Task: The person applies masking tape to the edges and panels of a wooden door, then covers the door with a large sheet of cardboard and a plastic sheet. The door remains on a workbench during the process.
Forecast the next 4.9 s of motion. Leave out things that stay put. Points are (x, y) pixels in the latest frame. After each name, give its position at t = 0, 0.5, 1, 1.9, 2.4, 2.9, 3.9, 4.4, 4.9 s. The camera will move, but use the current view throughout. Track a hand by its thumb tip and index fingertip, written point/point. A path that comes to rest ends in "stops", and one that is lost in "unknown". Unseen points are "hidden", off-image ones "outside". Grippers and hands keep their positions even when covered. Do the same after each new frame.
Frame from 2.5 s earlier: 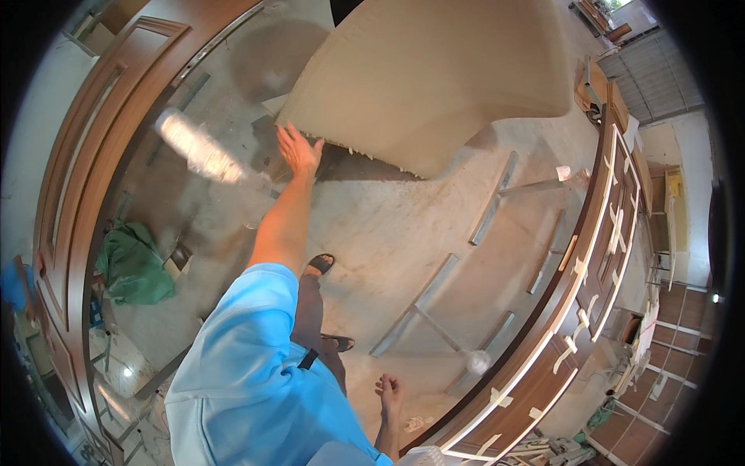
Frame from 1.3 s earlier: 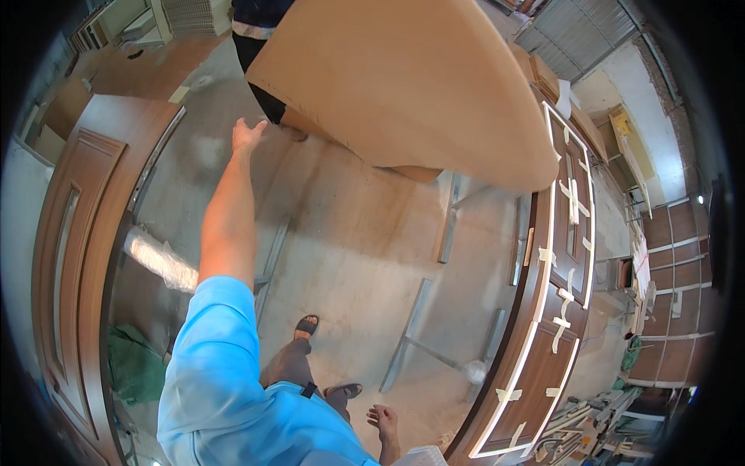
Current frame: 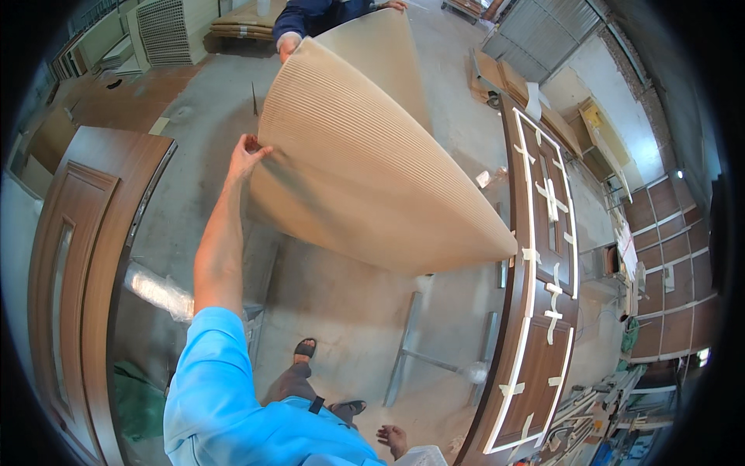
large corrugated cardboard sheet: (367, 163) (368, 190) (368, 190) (333, 257) (330, 259) (346, 239) (398, 229) (400, 222) (394, 219)
left hand: (270, 150)/(257, 142) (331, 233)/(323, 216) (291, 345)/(282, 341) (311, 391)/(303, 383) (309, 349)/(304, 355) (327, 301)/(331, 302) (340, 332)/(343, 332) (353, 303)/(359, 307) (344, 306)/(350, 312)
right hand: (384, 426)/(380, 427) (387, 409)/(383, 409) (381, 398)/(378, 402) (377, 327)/(380, 329) (349, 305)/(347, 307) (376, 283)/(375, 286) (432, 361)/(425, 354) (403, 405)/(400, 405) (394, 414)/(391, 414)

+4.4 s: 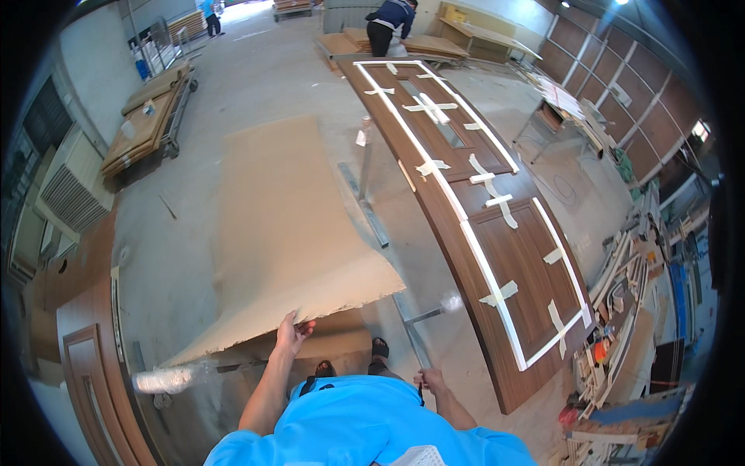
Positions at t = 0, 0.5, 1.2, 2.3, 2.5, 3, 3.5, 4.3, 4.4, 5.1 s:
large corrugated cardboard sheet: (285, 227) (285, 228) (274, 233) (282, 220) (283, 220) (287, 223) (287, 222) (290, 233) (291, 233) (301, 233)
right hand: (420, 371)/(418, 373) (419, 383)/(417, 384) (421, 384)/(418, 385) (415, 382)/(412, 383) (414, 384)/(412, 385) (415, 385)/(412, 386) (414, 387)/(412, 388) (410, 390)/(407, 391) (410, 389)/(408, 390) (408, 382)/(405, 383)

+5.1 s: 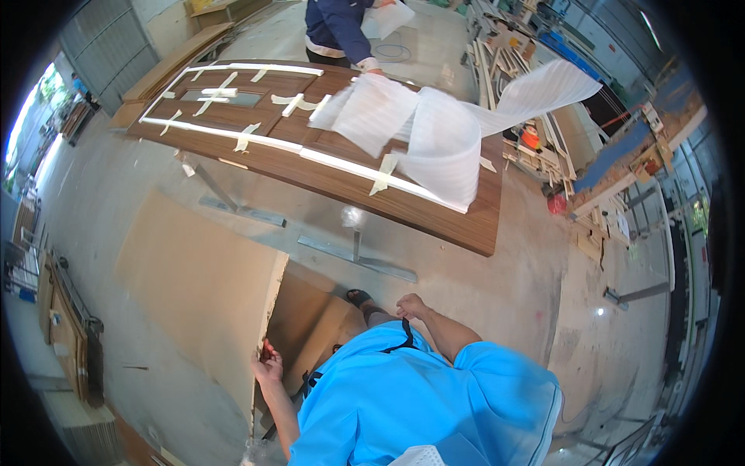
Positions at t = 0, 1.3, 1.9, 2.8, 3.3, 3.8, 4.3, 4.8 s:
large corrugated cardboard sheet: (204, 285) (216, 254) (219, 227) (278, 256) (307, 286) (295, 218) hidden hidden
bunch of white foam wrap strips: (436, 128) (350, 111) (370, 116) (511, 65) (540, 88) (573, 89) (554, 174) (553, 149)
left hand: (252, 348)/(262, 341) (266, 376)/(273, 368) (248, 350)/(254, 340) (315, 338)/(316, 331) (373, 373)/(369, 365) (372, 337)/(365, 330) (401, 256)/(394, 259) (411, 270)/(403, 274)
right hand: (396, 304)/(395, 306) (361, 130)/(369, 119) (407, 131)/(409, 124) (536, 74)/(536, 76) (580, 96)/(578, 98) (614, 90)/(617, 96) (574, 127)/(576, 132) (550, 125)/(562, 126)

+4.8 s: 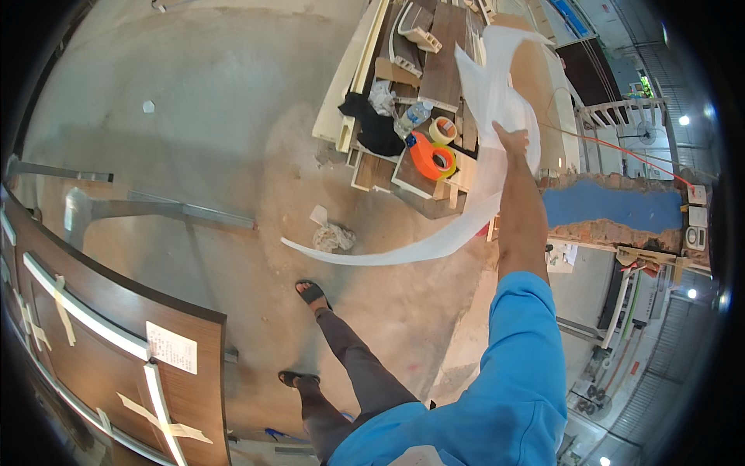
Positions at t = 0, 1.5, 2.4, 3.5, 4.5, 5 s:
bunch of white foam wrap strips: (489, 163) (406, 383) stops
left hand: outside/(180, 456) outside outside outside outside outside
right hand: (496, 128)/(523, 133) (274, 463)/(271, 451) outside outside outside outside

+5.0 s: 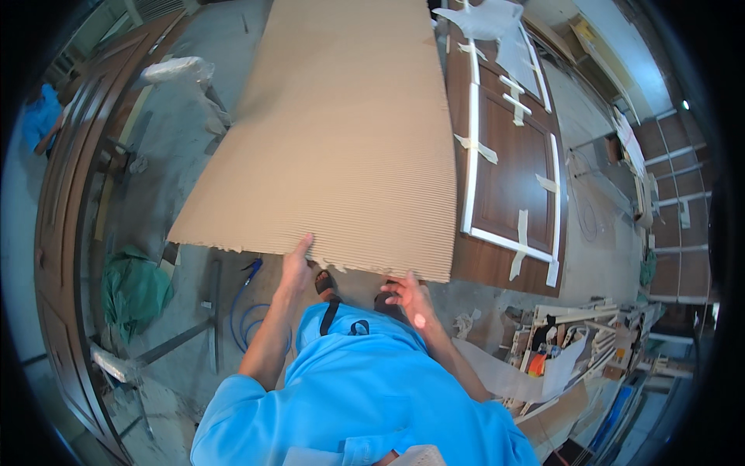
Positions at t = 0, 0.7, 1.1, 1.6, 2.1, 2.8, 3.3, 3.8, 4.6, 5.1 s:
large corrugated cardboard sheet: (338, 128) (361, 134) (360, 141) (349, 150) (341, 183) (338, 178) (325, 195) (364, 210) (359, 194) (357, 218)
left hand: (311, 237)/(315, 232) (313, 250)/(309, 238) (304, 262)/(301, 250) (301, 266)/(296, 253) (286, 276)/(280, 262) (291, 306)/(280, 294) (313, 319)/(304, 312) (393, 333)/(387, 328) (443, 324)/(436, 318) (449, 359)/(445, 354)
right hand: (406, 271)/(391, 268) (474, 282)/(454, 278) (484, 269)/(466, 269) (496, 271)/(477, 273) (504, 270)/(487, 272) (503, 272)/(483, 277) (507, 269)/(490, 273) (503, 266)/(484, 270) stops

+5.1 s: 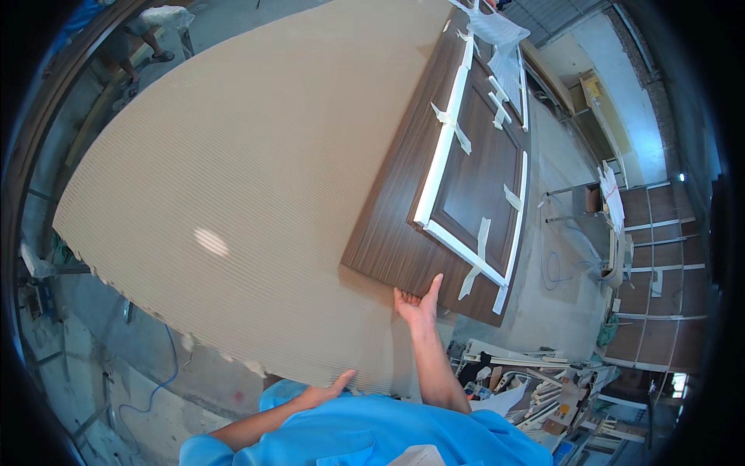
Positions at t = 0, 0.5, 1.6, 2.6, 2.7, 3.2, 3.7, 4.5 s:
large corrugated cardboard sheet: (279, 175) hidden (337, 145) (346, 237) (347, 232) (351, 234) (344, 223) (353, 235)
right hand: (441, 273)/(416, 274) (435, 273)/(410, 274) (468, 340)/(493, 335) (475, 354)/(479, 349) (488, 329)/(485, 321) (461, 295)/(440, 296) (461, 290)/(441, 292) (457, 290)/(435, 290)

